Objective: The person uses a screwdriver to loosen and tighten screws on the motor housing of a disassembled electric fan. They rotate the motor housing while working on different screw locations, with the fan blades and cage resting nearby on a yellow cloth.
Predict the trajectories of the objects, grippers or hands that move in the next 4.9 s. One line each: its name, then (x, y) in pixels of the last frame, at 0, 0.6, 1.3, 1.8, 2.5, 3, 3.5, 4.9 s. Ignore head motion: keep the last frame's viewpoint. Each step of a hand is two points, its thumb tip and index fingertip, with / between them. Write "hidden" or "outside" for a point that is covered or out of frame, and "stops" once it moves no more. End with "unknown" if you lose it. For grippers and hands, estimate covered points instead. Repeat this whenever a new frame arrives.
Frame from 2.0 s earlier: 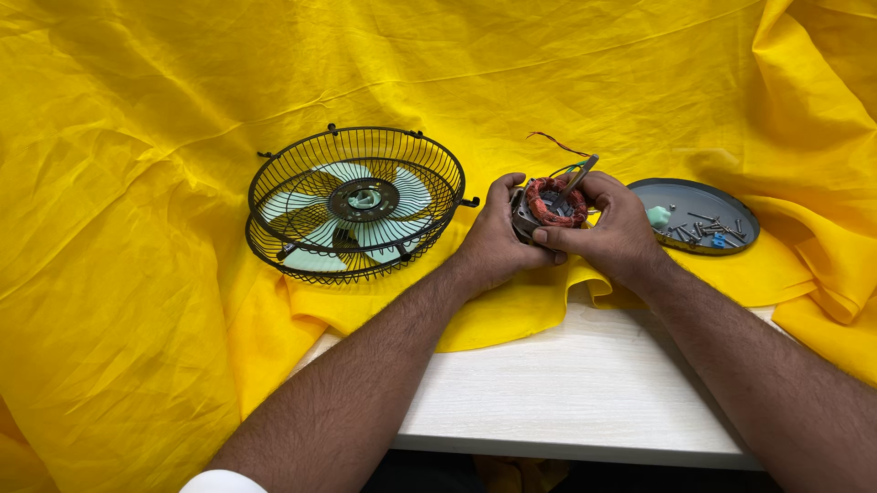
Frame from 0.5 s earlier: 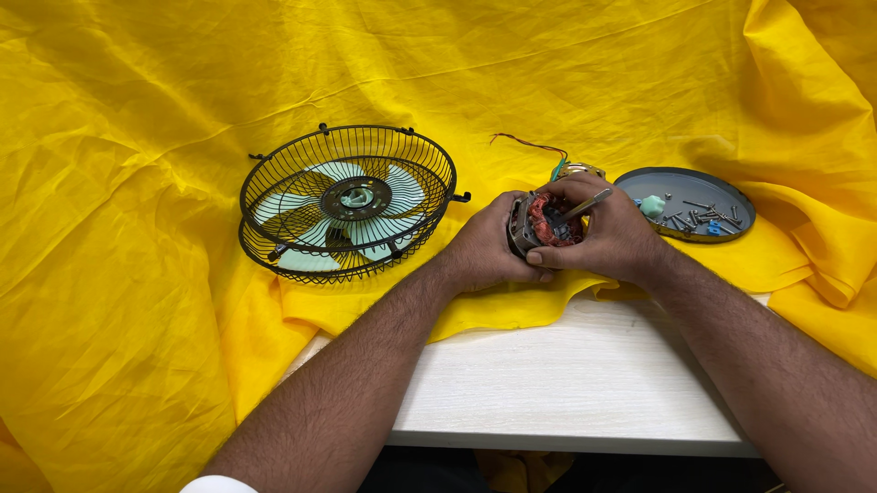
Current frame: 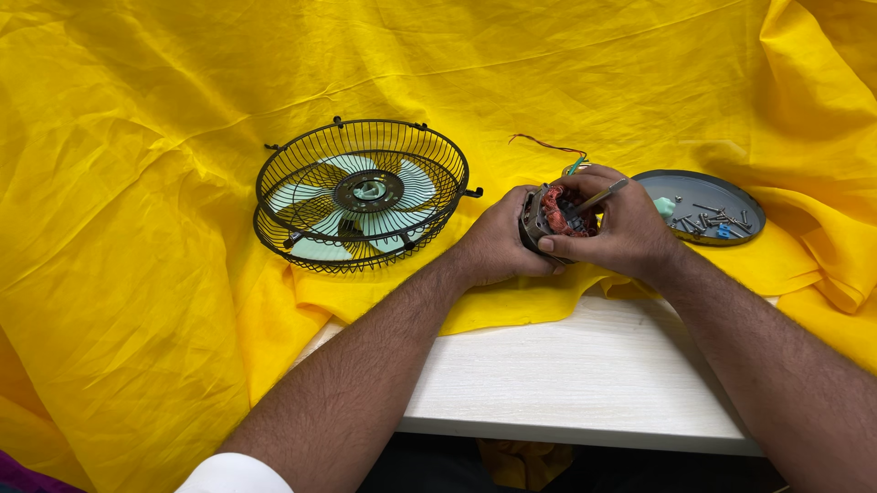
metal fan motor with copper windings and shaft: (556, 220) (558, 222) (567, 192) (570, 194) (575, 184) (569, 183) (573, 205) (551, 209)
left hand: (561, 273)/(548, 198) (557, 279)/(553, 199) (567, 234)/(545, 170) (551, 242)/(559, 212) (541, 202)/(543, 192) (575, 235)/(532, 142) (581, 266)/(558, 153) (567, 254)/(541, 175)
right hand: (544, 250)/(554, 194) (552, 256)/(556, 189) (564, 200)/(584, 170) (567, 193)/(586, 167) (580, 173)/(585, 155) (613, 147)/(569, 161) (591, 165)/(546, 184) (628, 259)/(647, 239)

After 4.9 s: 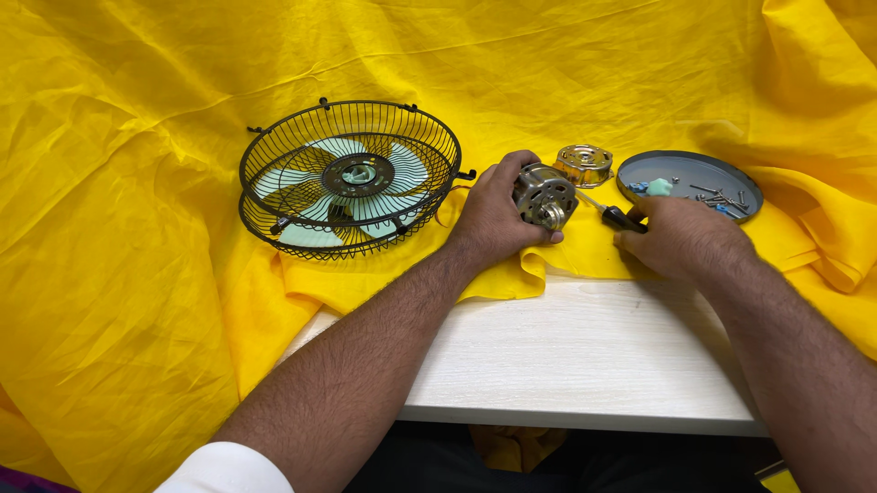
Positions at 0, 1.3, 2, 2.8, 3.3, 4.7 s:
black-handled screwdriver: (611, 215) (629, 252) (631, 251) (622, 253) stops
right hand: (620, 246)/(638, 226) (653, 281)/(661, 272) (671, 275)/(656, 277) (641, 297)/(664, 279) (653, 295)/(666, 262) (638, 291)/(674, 258)

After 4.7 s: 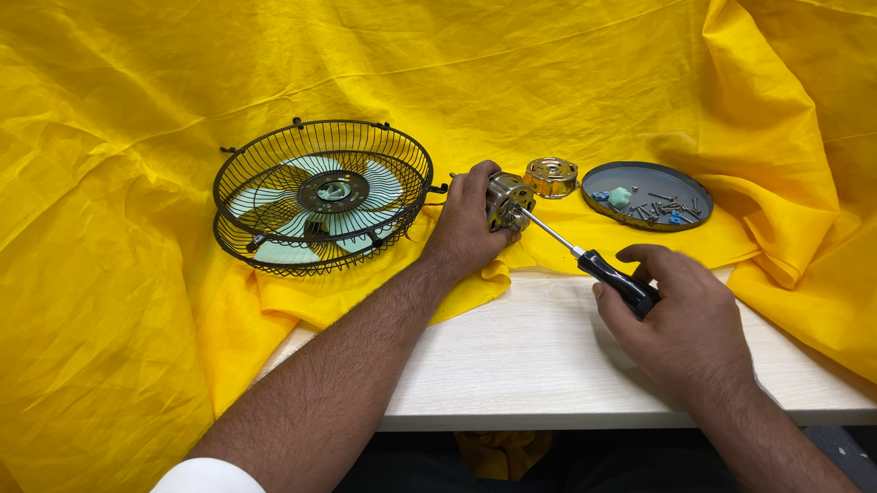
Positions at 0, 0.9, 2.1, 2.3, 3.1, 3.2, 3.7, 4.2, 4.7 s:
right hand: (600, 290)/(631, 259) (623, 284)/(627, 285) (628, 284)/(629, 292) (612, 284)/(637, 258) (604, 292)/(625, 263) (605, 293)/(633, 267) (623, 283)/(625, 293) (620, 289)/(631, 289) (611, 295)/(630, 270)

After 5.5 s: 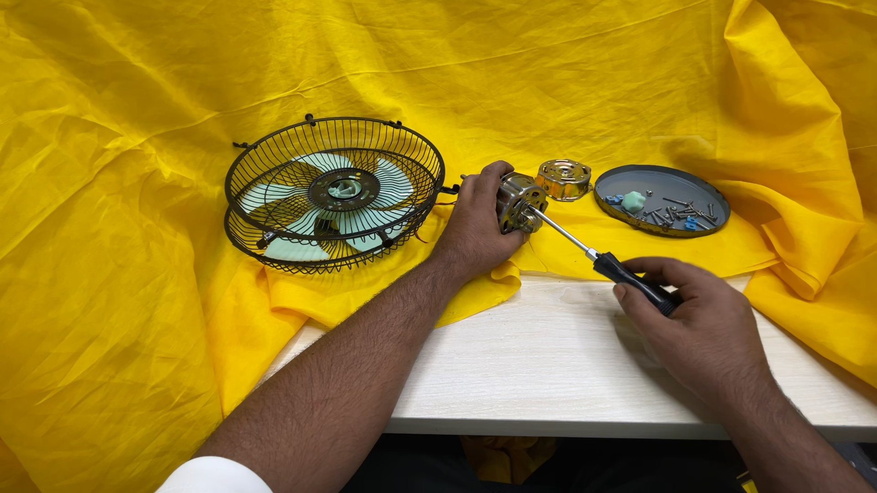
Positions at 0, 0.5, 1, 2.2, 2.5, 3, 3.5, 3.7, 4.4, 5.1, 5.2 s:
black-handled screwdriver: (602, 262) (597, 267) (597, 265) (573, 229) (586, 226) (598, 262) (596, 260) (595, 261) (602, 253) stops
left hand: (528, 233)/(510, 167) (522, 235)/(510, 168) (520, 232)/(508, 169) (526, 199)/(504, 166) (521, 204)/(504, 164) stops
right hand: (623, 298)/(639, 280) (609, 305)/(629, 285) (608, 308)/(629, 278) (588, 251)/(591, 228) (597, 250)/(604, 228) (614, 290)/(627, 279) (613, 289)/(624, 277) (615, 289)/(623, 277) (625, 296)/(631, 265) (632, 285)/(637, 274) (639, 285)/(639, 291)

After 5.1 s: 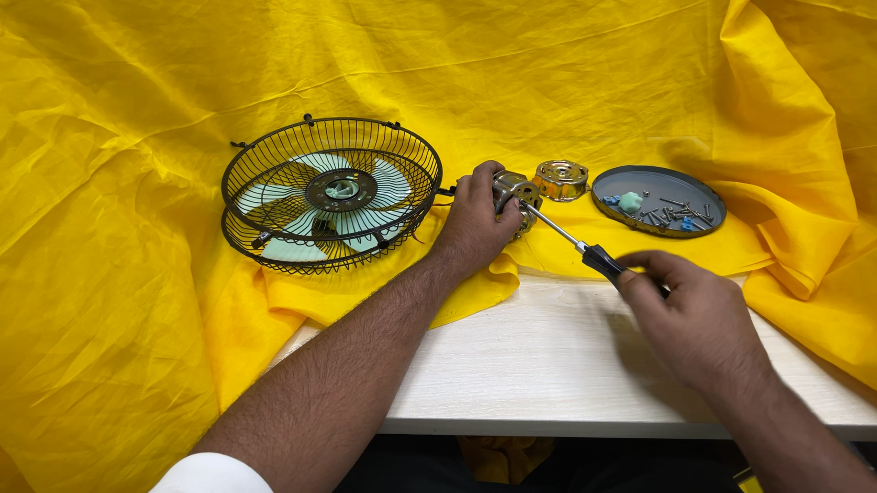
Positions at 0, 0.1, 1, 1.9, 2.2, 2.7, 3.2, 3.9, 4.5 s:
black-handled screwdriver: (591, 253) (590, 253) (594, 246) (595, 246) (599, 238) (598, 239) (601, 241) (601, 233) (603, 230)
right hand: (627, 284)/(631, 274) (633, 285)/(634, 291) (618, 291)/(632, 256) (634, 287)/(641, 264) (641, 278)/(644, 248) (637, 281)/(655, 249) (674, 230)/(666, 235) (655, 264)/(686, 233) (671, 238)/(695, 218)

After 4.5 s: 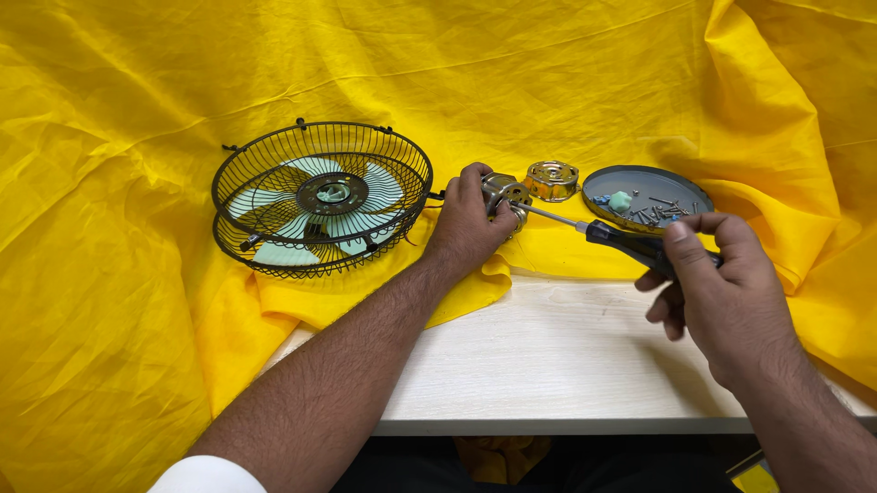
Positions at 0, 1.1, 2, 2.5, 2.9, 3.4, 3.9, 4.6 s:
right hand: (659, 239)/(682, 219) (649, 241)/(663, 225) (645, 250)/(670, 214) (645, 270)/(672, 209) (643, 264)/(667, 215) (657, 260)/(668, 219) (647, 243)/(664, 218) (644, 262)/(674, 214)

